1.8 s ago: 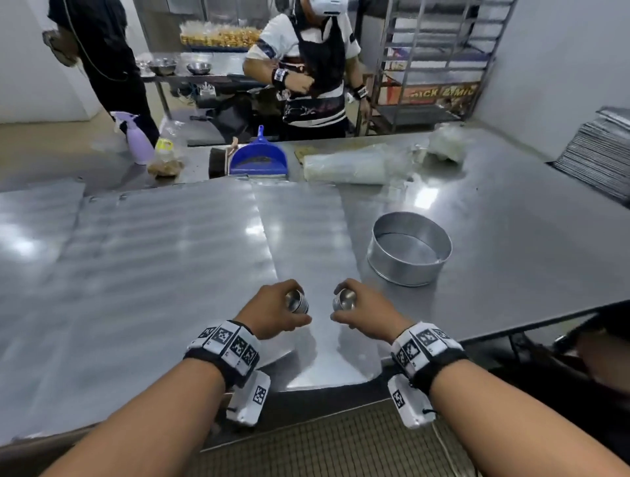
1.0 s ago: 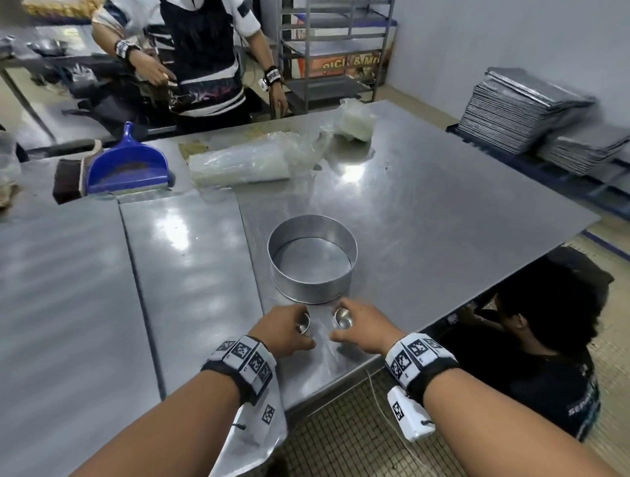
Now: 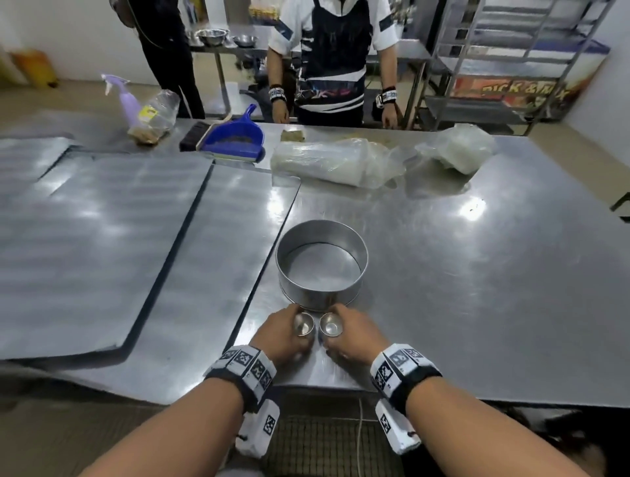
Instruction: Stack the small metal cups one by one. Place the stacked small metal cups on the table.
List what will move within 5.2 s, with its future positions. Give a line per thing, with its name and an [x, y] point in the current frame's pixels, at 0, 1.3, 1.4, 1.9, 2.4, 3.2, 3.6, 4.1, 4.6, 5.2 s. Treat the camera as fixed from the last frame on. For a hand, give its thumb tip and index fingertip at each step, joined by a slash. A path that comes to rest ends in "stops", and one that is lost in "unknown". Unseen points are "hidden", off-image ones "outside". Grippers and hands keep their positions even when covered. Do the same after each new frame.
flat metal tray: [89, 241] [89, 241] [89, 241] [89, 241] [89, 241] [69, 245] [100, 245] [154, 251] [163, 261] [154, 269]
left hand: [310, 339]/[306, 313] [315, 340]/[308, 308] [314, 337]/[305, 304] [235, 296]/[225, 286] [41, 298]/[26, 282] outside [5, 271]/outside [68, 266]/[56, 263] [77, 271]/[61, 264] [61, 281]/[43, 273]
right hand: [324, 339]/[329, 312] [342, 328]/[348, 303] [344, 314]/[358, 304] [271, 264]/[280, 270] [135, 268]/[160, 264] [136, 267]/[161, 264] [147, 260]/[172, 263] [201, 283]/[229, 284] [218, 304]/[239, 315] [215, 310]/[235, 319]

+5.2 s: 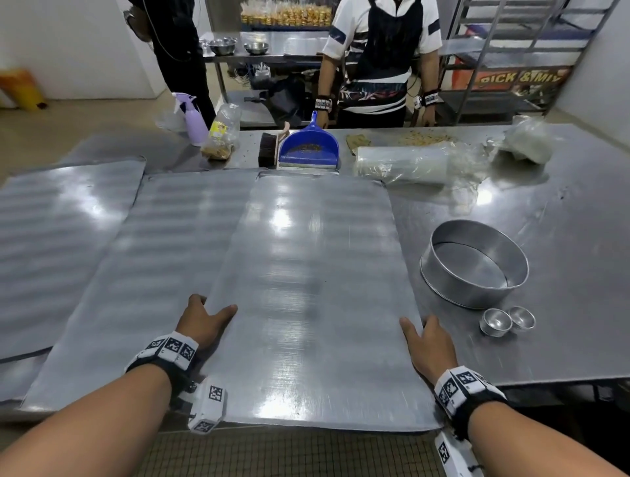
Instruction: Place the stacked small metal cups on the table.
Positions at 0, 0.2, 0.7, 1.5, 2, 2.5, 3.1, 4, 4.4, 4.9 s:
flat metal tray: [315, 285] [322, 295] [328, 316] [325, 299] [325, 300] [338, 314] [325, 307] [338, 321] [354, 332] [363, 338]
flat metal tray: [364, 262] [364, 262] [364, 262] [364, 262] [364, 262] [360, 464] [322, 306] [334, 324] [348, 334] [355, 339]
left hand: [234, 307]/[204, 301] [239, 320]/[207, 315] [240, 360]/[202, 360] [238, 349]/[225, 347] [249, 358]/[219, 348] outside/[318, 466] [247, 395]/[211, 372] [241, 396]/[229, 395] [263, 420]/[251, 416] [277, 422]/[267, 426]
right hand: [404, 319]/[418, 326] [416, 325]/[428, 330] [428, 342]/[442, 343] [416, 340]/[429, 338] [420, 347]/[430, 338] outside/[407, 456] [433, 363]/[446, 353] [456, 358]/[462, 366] [470, 364]/[473, 363] [483, 359]/[484, 355]

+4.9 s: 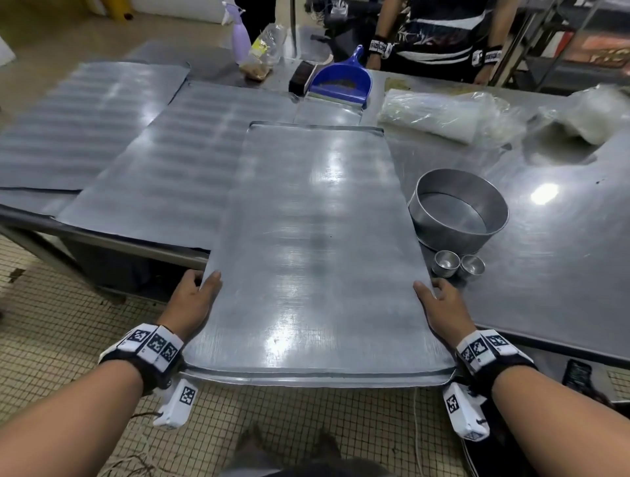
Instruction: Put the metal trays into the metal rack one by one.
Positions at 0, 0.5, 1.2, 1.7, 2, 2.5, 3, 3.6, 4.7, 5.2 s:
flat metal tray: [315, 239] [313, 246] [116, 87] outside outside outside outside outside outside outside
flat metal tray: [315, 247] [312, 251] [142, 105] outside outside outside outside outside outside outside
left hand: [220, 271]/[215, 277] [215, 282]/[210, 279] outside outside outside outside outside outside outside outside
right hand: [415, 283]/[421, 284] [417, 284]/[422, 290] [312, 143]/[316, 154] outside outside outside outside outside outside outside

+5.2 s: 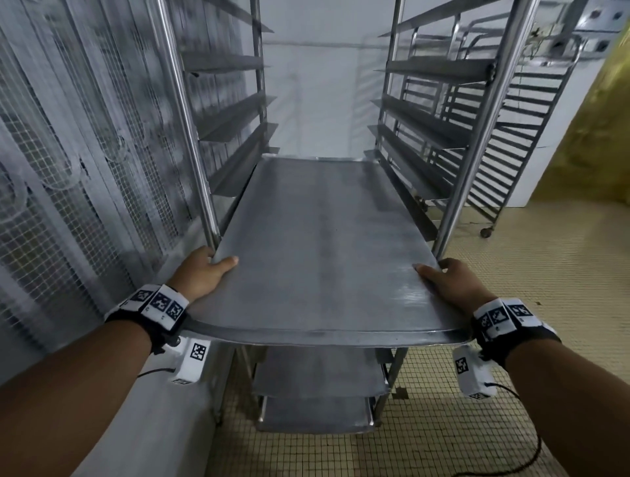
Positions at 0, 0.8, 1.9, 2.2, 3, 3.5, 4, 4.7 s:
flat metal tray: [323, 234] [335, 244] [319, 190] [316, 180] [317, 184] hidden hidden hidden
flat metal tray: [323, 242] [336, 250] [319, 194] [316, 184] [316, 187] hidden hidden hidden
left hand: [238, 257]/[230, 264] [326, 342]/[311, 326] [309, 258]/[306, 253] [310, 242]/[306, 239] [344, 270]/[344, 248] outside unknown
right hand: [415, 265]/[428, 273] [340, 340]/[353, 337] [348, 257]/[346, 249] [346, 240]/[344, 234] [377, 283]/[376, 273] outside unknown

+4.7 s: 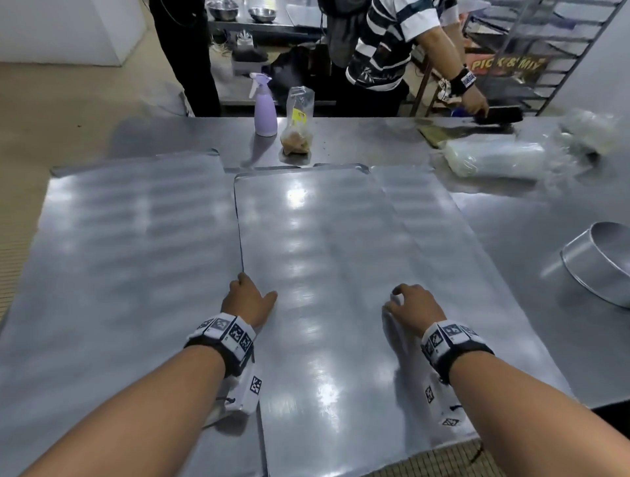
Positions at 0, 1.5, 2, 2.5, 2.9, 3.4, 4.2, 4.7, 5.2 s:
flat metal tray: [330, 300] [413, 274] [412, 270] [430, 269] [434, 270] [439, 275] [455, 277] [488, 286] [501, 315]
flat metal tray: [458, 270] [458, 270] [458, 270] [421, 278] [424, 278] [428, 284] [440, 279] [464, 284] [478, 311]
left hand: [274, 290]/[239, 273] [355, 258]/[339, 252] [352, 254]/[328, 262] [363, 256]/[354, 263] [376, 262]/[354, 262] [383, 274]/[363, 276] [449, 354]/[413, 324] [494, 430]/[490, 423] [485, 426]/[434, 398]
right hand: [389, 302]/[394, 294] [481, 264]/[484, 253] [481, 258]/[486, 254] [495, 254]/[499, 254] [499, 256]/[501, 253] [520, 275]/[516, 269] [536, 359]/[532, 345] [564, 417]/[571, 407] [587, 377]/[579, 357]

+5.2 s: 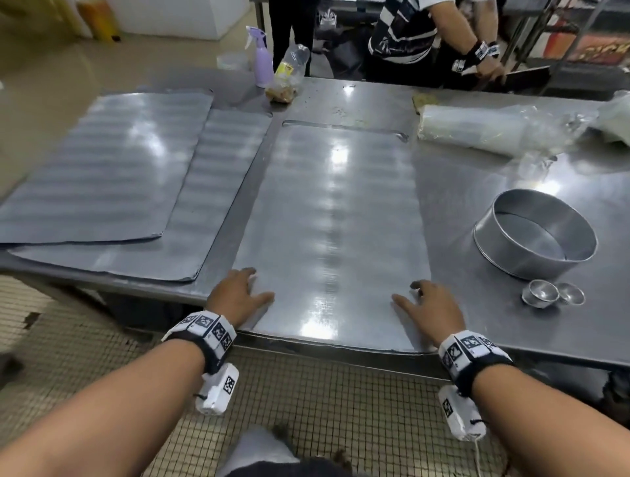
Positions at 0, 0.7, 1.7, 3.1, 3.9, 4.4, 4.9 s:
flat metal tray: [335, 226] [330, 221] [349, 302] [347, 264] outside outside outside
flat metal tray: [335, 230] [331, 225] [349, 303] [346, 265] outside outside outside
left hand: [275, 294]/[255, 272] [261, 286]/[236, 269] [260, 365]/[248, 342] [214, 319]/[209, 318] outside unknown
right hand: [393, 296]/[410, 288] [402, 302]/[434, 290] [437, 377]/[452, 366] [478, 329]/[481, 341] [76, 9]/[120, 16] outside outside

